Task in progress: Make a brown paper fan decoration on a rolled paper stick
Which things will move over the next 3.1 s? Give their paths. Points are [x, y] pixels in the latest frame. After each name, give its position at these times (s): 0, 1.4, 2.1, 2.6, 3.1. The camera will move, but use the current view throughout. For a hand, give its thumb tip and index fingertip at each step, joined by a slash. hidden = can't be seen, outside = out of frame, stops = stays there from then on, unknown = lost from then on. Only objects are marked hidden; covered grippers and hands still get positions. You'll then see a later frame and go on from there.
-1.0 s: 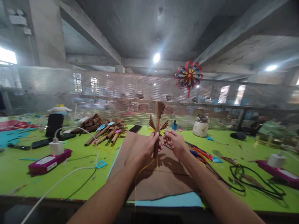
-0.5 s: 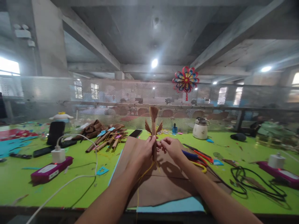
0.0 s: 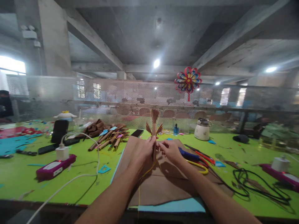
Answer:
brown paper fan on rolled stick with yellow string: [154, 134] [151, 136] stops
yellow-handled scissors: [196, 165] [196, 165] [196, 165] [190, 161] [190, 161]
right hand: [158, 144]/[159, 148] [159, 147]/[160, 153] [186, 119]/[187, 125] [189, 158]/[187, 156] [189, 158]/[186, 156]

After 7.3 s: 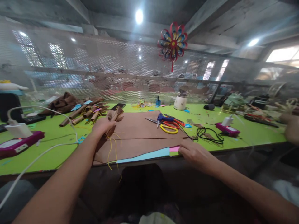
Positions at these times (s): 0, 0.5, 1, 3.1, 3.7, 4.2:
brown paper fan on rolled stick with yellow string: [113, 122] [111, 120] [116, 116] [110, 122] stops
large brown paper sheet: [138, 137] [138, 137] [138, 137] [132, 130] [138, 134] [138, 134]
small light blue paper square: hidden hidden hidden hidden [174, 134] [146, 117]
left hand: [117, 122]/[110, 126] [115, 123]/[109, 125] [125, 117]/[121, 119] [157, 130]/[159, 134] [167, 147]/[167, 145] [146, 114]/[151, 114]
right hand: [183, 151]/[182, 156] [163, 158]/[162, 156] [166, 151]/[165, 154] [176, 143]/[173, 146] [184, 140]/[178, 139] [158, 109]/[155, 109]

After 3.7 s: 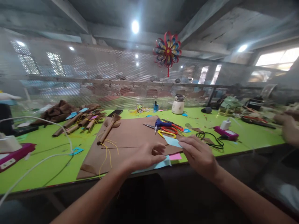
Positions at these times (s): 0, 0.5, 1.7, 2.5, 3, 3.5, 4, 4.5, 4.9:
small light blue paper square: [173, 142] [144, 124] [149, 119] [144, 122] stops
left hand: [166, 156]/[166, 153] [144, 121]/[149, 120] [142, 122]/[140, 130] [143, 122]/[145, 124] [144, 125]/[147, 126] [146, 125]/[150, 126] [148, 125]/[147, 125] [148, 124]/[147, 127] [147, 123]/[147, 128]
right hand: [184, 148]/[177, 147] [156, 116]/[153, 116] [151, 113]/[153, 117] [147, 116]/[147, 118] [148, 128]/[146, 128] [145, 121]/[149, 123] [144, 122]/[146, 116] [143, 122]/[147, 127] [143, 122]/[147, 127]

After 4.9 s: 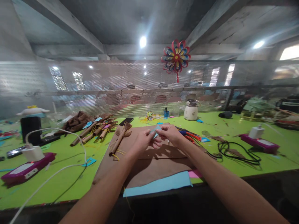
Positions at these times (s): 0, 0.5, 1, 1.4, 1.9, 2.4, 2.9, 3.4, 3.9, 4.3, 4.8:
left hand: [160, 131]/[160, 136] [161, 135]/[159, 135] [159, 137]/[159, 135] [155, 137]/[155, 136] [154, 139]/[156, 136] [158, 137]/[156, 135] [160, 136]/[158, 132] [155, 134]/[157, 135] [156, 133]/[155, 136] [159, 136]/[159, 137] [157, 134]/[155, 138]
right hand: [155, 130]/[160, 135] [155, 132]/[159, 136] [156, 131]/[161, 135] [161, 135]/[156, 125] [160, 140]/[156, 136] [156, 136]/[157, 138] [155, 132]/[159, 134] [155, 133]/[156, 133] [159, 137]/[156, 131] [158, 133]/[160, 135] [157, 135]/[158, 133]

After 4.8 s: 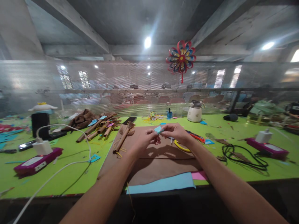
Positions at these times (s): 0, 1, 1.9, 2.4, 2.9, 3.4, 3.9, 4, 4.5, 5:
small light blue paper square: [158, 129] [159, 132] [159, 130] [159, 128] [157, 129] [160, 133] [161, 133] stops
left hand: [160, 134]/[159, 137] [161, 134]/[162, 137] [161, 132]/[160, 137] [160, 133]/[161, 138] [158, 133]/[156, 135] [160, 135]/[159, 138] [165, 137]/[164, 142] stops
right hand: [161, 134]/[161, 133] [160, 131]/[164, 133] [159, 129]/[160, 130] [158, 132]/[161, 135] [163, 126]/[163, 127] [164, 138]/[162, 134] [163, 136]/[164, 137] [163, 135]/[164, 136] [163, 135]/[163, 138] [161, 134]/[163, 137]

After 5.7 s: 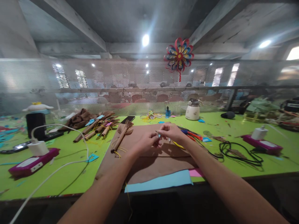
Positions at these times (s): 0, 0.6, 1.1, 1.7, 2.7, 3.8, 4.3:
left hand: [162, 137]/[163, 141] [162, 137]/[162, 143] [163, 135]/[164, 140] [161, 135]/[160, 140] [162, 136]/[160, 141] [159, 134]/[156, 137] [158, 132]/[155, 135]
right hand: [157, 132]/[161, 134] [156, 132]/[161, 134] [157, 133]/[160, 135] [157, 131]/[161, 134] [156, 132]/[160, 135] [155, 130]/[159, 134] [159, 123]/[160, 131]

